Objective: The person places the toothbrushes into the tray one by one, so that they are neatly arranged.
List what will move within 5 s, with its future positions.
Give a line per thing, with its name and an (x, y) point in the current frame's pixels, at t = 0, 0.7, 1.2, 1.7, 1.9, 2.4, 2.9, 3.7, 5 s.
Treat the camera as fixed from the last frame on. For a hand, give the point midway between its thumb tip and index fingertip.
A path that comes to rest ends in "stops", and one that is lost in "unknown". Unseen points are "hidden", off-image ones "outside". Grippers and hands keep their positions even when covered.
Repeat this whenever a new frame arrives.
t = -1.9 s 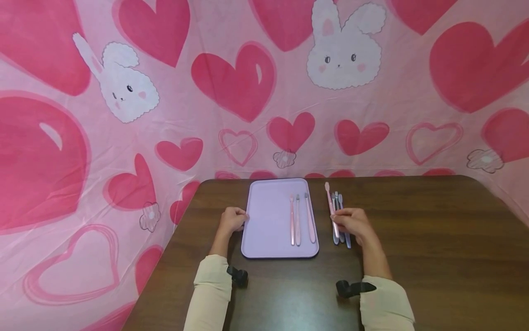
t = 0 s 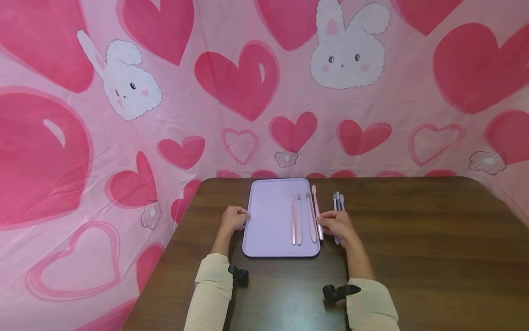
pink toothbrush: (317, 212) (311, 213) (308, 213) (299, 214) (297, 214) (292, 217) (291, 218) stops
right hand: (318, 220) (314, 220) (309, 220) (301, 221) (299, 221) (293, 223) (292, 219) (292, 222) (336, 214)

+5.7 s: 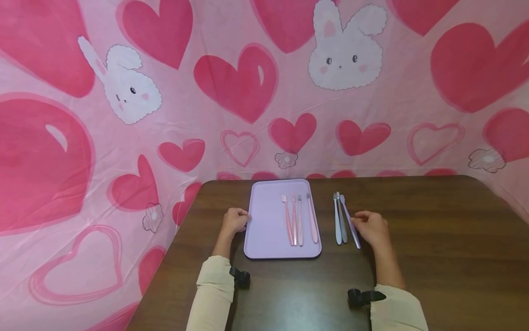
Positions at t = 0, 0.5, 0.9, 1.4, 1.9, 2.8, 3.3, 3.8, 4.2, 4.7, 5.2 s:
lavender toothbrush: (351, 222) (351, 222) (351, 222) (349, 223) (349, 222) (340, 214) (330, 212) (325, 210) (322, 210) (320, 209) (315, 209)
right hand: (356, 219) (356, 226) (353, 226) (352, 228) (352, 229) (341, 220) (333, 218) (327, 216) (324, 215) (322, 215) (318, 216)

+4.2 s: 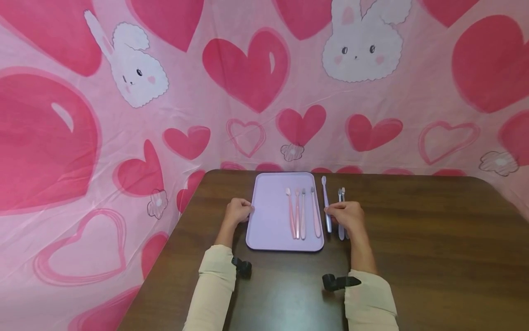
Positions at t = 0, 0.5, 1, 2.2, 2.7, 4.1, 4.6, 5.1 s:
lavender toothbrush: (326, 205) (324, 205) (320, 204) (309, 206) (304, 207) (292, 209) (286, 212) (285, 211)
right hand: (329, 211) (326, 211) (322, 211) (311, 212) (307, 212) (294, 213) (288, 216) (286, 215)

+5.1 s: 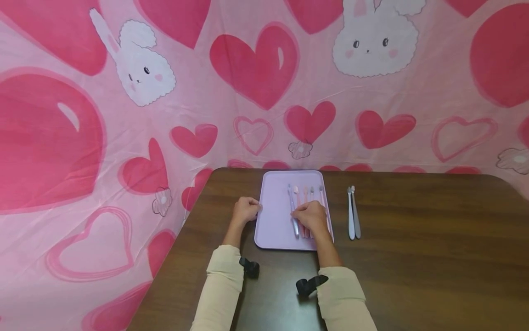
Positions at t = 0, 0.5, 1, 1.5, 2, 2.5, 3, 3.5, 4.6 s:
right hand: (294, 215) (294, 213) (301, 204) (324, 205) (364, 209) (361, 219) stops

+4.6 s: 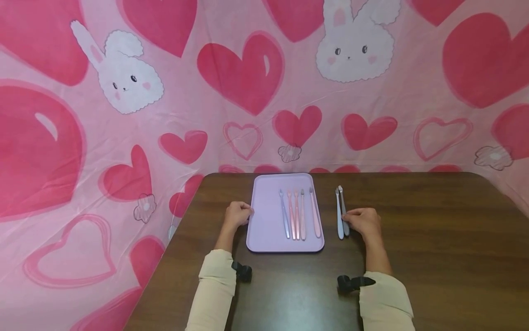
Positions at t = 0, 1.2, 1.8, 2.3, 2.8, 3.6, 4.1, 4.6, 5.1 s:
gray toothbrush: (344, 211) (331, 206) (325, 205) (320, 204) (315, 205) (310, 208) (307, 209) (304, 208) (300, 209)
right hand: (347, 218) (334, 213) (328, 212) (323, 211) (318, 212) (313, 212) (310, 212) (307, 213) (303, 213)

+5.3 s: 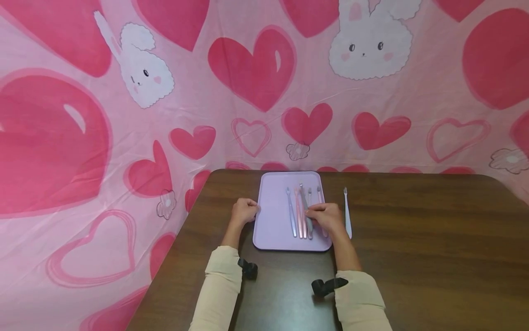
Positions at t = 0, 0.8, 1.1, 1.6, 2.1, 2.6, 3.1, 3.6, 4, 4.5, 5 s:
gray toothbrush: (306, 209) (294, 210) (292, 210) (289, 210) (286, 213) stops
light blue toothbrush: (347, 213) (347, 213) (347, 213) (347, 213) (347, 213) (347, 213) (347, 213) (347, 213) (347, 213) (357, 213) (365, 215)
right hand: (308, 213) (296, 215) (294, 215) (290, 213) (288, 213) (296, 202) (309, 206) (342, 204) (353, 210) (349, 217) (350, 219)

